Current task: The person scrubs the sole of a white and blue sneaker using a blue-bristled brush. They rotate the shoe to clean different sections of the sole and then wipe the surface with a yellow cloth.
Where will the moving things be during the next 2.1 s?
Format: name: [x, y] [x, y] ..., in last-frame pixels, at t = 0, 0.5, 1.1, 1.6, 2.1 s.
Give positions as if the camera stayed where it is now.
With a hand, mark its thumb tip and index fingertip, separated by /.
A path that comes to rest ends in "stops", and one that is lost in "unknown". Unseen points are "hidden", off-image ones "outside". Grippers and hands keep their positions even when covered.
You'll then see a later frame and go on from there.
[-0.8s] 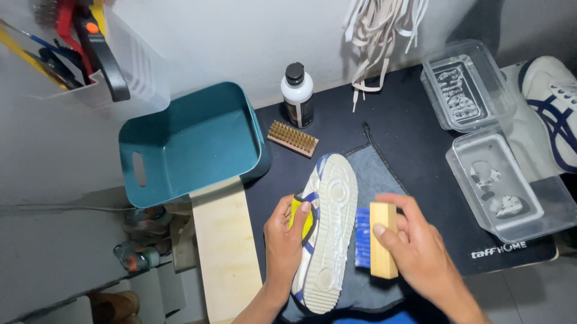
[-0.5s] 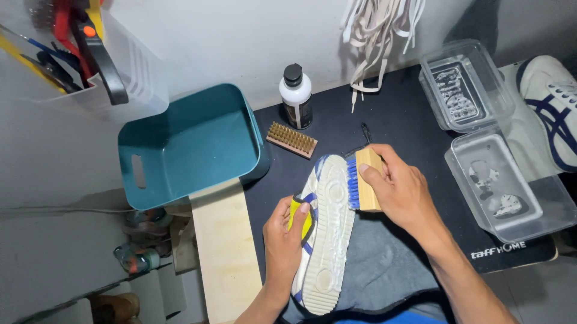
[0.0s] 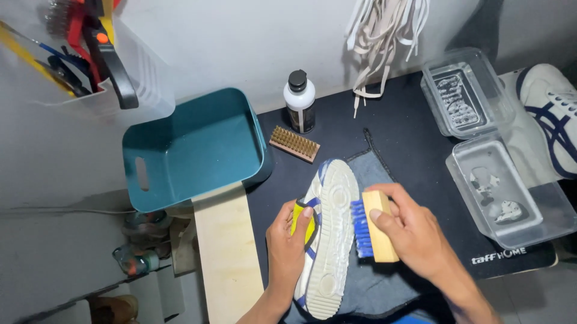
wooden brush with blue bristles: [376, 226] [355, 180] [366, 177] [343, 222] [346, 175]
right hand: [376, 213]/[369, 197] [354, 167]/[351, 158] [368, 162]/[363, 152] [339, 208]/[340, 192] [346, 160]/[346, 151]

